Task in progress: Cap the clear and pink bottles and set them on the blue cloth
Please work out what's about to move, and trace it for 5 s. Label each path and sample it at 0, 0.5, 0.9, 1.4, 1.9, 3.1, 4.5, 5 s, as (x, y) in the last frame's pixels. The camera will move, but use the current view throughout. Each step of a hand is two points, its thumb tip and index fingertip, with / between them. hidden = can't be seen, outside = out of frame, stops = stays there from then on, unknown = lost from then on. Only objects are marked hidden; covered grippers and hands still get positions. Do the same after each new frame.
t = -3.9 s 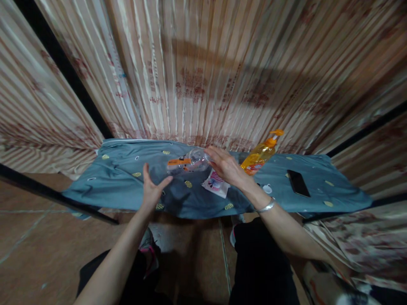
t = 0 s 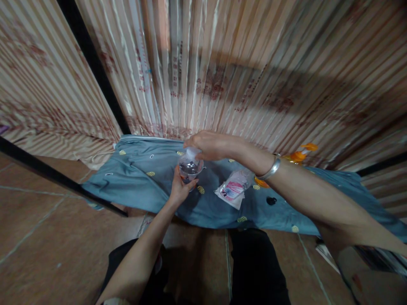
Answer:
black pump cap: (271, 201) (271, 201) (271, 201) (271, 201) hidden (251, 169) stops
right hand: (192, 159)/(186, 154) (189, 158)/(187, 154) (261, 159)/(265, 140) (249, 187)/(246, 180) (258, 189)/(257, 182) (253, 174)/(244, 176) (244, 173)/(245, 170) (246, 174)/(241, 170)

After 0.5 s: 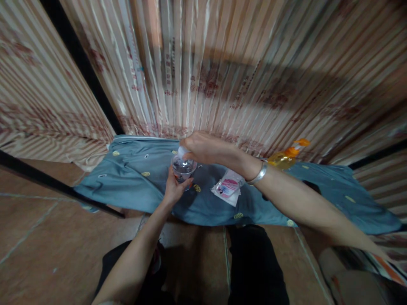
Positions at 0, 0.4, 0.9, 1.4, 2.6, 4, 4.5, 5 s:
black pump cap: (265, 197) (265, 197) (265, 197) hidden (245, 166) stops
right hand: (183, 157)/(181, 153) (254, 156)/(258, 137) (245, 184)/(242, 177) (255, 186)/(253, 178) (248, 171)/(239, 173) (239, 170)/(240, 167) (242, 171)/(236, 167) (236, 169)/(238, 164)

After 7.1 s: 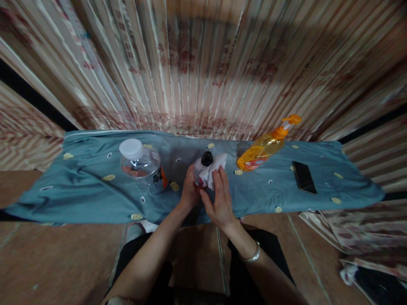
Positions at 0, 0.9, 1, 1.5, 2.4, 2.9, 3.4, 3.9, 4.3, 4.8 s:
small bottle with pink label: hidden (214, 171) (212, 172) (212, 174) (214, 173) (212, 175) (210, 171) (212, 170) (203, 171) (194, 175)
black pump cap: hidden (221, 158) (219, 159) (216, 162) (219, 158) (216, 158) (214, 155) (217, 155) (198, 159) (181, 164)
white tissue: (215, 168) (229, 166) (227, 169) (224, 165) (227, 161) (223, 164) (221, 163) (226, 165) (211, 164) (207, 178)
right hand: (205, 190)/(215, 170) (228, 184)/(229, 169) (230, 184)/(226, 173) (224, 174)/(227, 162) (226, 170)/(230, 159) (222, 171)/(225, 163) (211, 176)/(221, 161) (219, 175)/(225, 165) (217, 169)/(213, 165) (210, 171)/(206, 172)

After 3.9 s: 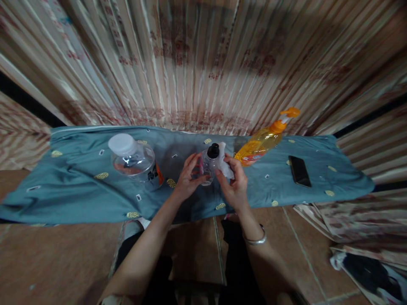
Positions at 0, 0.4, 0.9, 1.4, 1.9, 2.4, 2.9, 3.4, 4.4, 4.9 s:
small bottle with pink label: (209, 166) (199, 167) (190, 172) (187, 172) (198, 167) (202, 169) (202, 167) (202, 168) (201, 170) (195, 167)
black pump cap: (214, 151) (194, 155) (176, 161) (183, 156) (201, 153) (207, 154) (210, 156) (207, 154) (199, 150) (190, 132)
white tissue: (223, 161) (207, 160) (204, 174) (199, 189) (213, 160) (218, 160) (206, 171) (205, 176) (213, 163) (206, 179)
left hand: (210, 177)/(200, 156) (210, 178)/(196, 157) (202, 182)/(184, 164) (198, 178)/(178, 158) (209, 177)/(192, 158) (206, 180)/(192, 158) (202, 177)/(189, 157) unknown
right hand: (216, 171)/(222, 161) (213, 165)/(210, 160) (207, 167)/(203, 168) (200, 180)/(199, 181) (213, 175)/(212, 161) (218, 173)/(217, 159) (200, 187)/(193, 177) (201, 190)/(191, 181) (215, 167)/(211, 160) unknown

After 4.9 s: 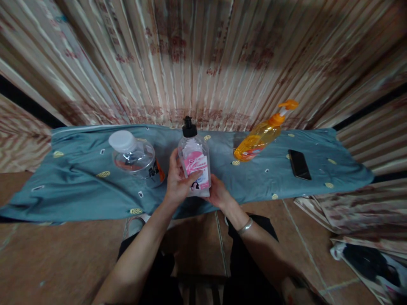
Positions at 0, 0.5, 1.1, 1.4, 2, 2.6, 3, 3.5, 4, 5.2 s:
small bottle with pink label: (195, 163) (191, 161) (192, 162) (197, 166) (207, 171) (207, 171) (208, 173) (210, 173) (217, 167) (204, 165)
black pump cap: (189, 128) (176, 135) (178, 143) (195, 147) (211, 158) (211, 158) (213, 157) (215, 157) (228, 145) (210, 143)
white tissue: (206, 174) (199, 189) (210, 171) (209, 161) (198, 159) (197, 161) (189, 162) (193, 170) (196, 171) (182, 191)
left hand: (203, 172)/(182, 148) (201, 168)/(179, 146) (203, 169)/(179, 148) (206, 174)/(183, 149) (212, 183)/(193, 150) (211, 183)/(197, 164) (202, 179)/(190, 160) (195, 184)/(195, 174) (202, 186)/(200, 175) (181, 194)/(182, 186)

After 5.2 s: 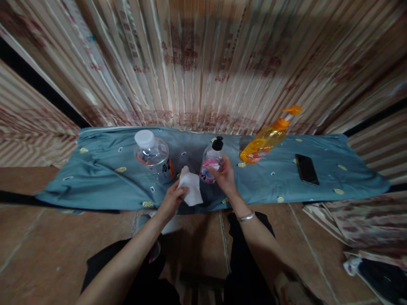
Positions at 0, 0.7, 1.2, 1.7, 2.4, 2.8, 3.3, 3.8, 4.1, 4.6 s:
small bottle with pink label: (212, 164) (211, 167) (211, 167) (225, 170) (261, 165) stops
black pump cap: (218, 144) (218, 149) (218, 149) (231, 156) (279, 147) (282, 147) stops
white tissue: (190, 186) (206, 209) (192, 184) (205, 180) (207, 178) (208, 177) (209, 178) (206, 178) (196, 175) (213, 149)
left hand: (189, 189)/(191, 183) (211, 218)/(211, 204) (197, 184)/(197, 181) (212, 184)/(209, 176) unknown
right hand: (206, 166)/(214, 157) (219, 200)/(219, 189) (204, 177)/(216, 163) (218, 180)/(224, 172) (255, 174)/(258, 168) (256, 173)/(261, 164) (249, 169)/(265, 165) (212, 188)/(210, 171) (193, 186)/(183, 177) (216, 160)/(210, 154)

